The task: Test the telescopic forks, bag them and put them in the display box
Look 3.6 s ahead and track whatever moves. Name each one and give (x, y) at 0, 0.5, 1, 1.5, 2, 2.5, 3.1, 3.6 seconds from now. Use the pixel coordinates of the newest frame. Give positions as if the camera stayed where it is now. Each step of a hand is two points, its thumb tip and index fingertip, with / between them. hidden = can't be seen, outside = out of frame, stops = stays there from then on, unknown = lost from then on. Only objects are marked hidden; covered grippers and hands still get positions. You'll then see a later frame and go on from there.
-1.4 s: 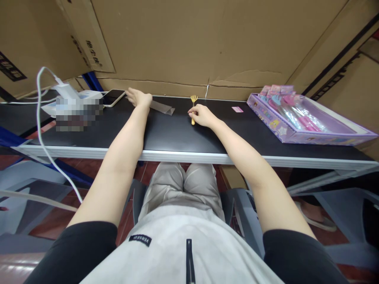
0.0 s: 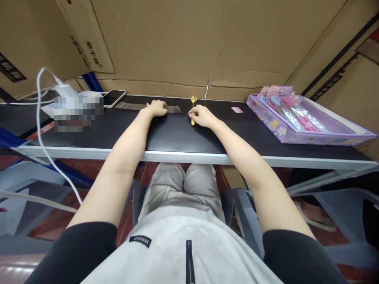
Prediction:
long clear plastic bag: (146, 106) (146, 108) (148, 109) (153, 113) (153, 115) (154, 115) (155, 114) (155, 111)
left hand: (164, 113)/(167, 109) (169, 114)/(172, 106) (173, 116)/(176, 110) (181, 119)/(179, 111) (183, 121)/(182, 113) (183, 121)/(184, 111) (182, 118)/(181, 109) (182, 116)/(181, 109)
right hand: (191, 115)/(187, 116) (191, 115)/(187, 116) (191, 115)/(186, 116) (187, 116)/(184, 116) (190, 115)/(187, 115) (192, 112)/(186, 109) (192, 109)/(187, 104) (192, 109)/(188, 107)

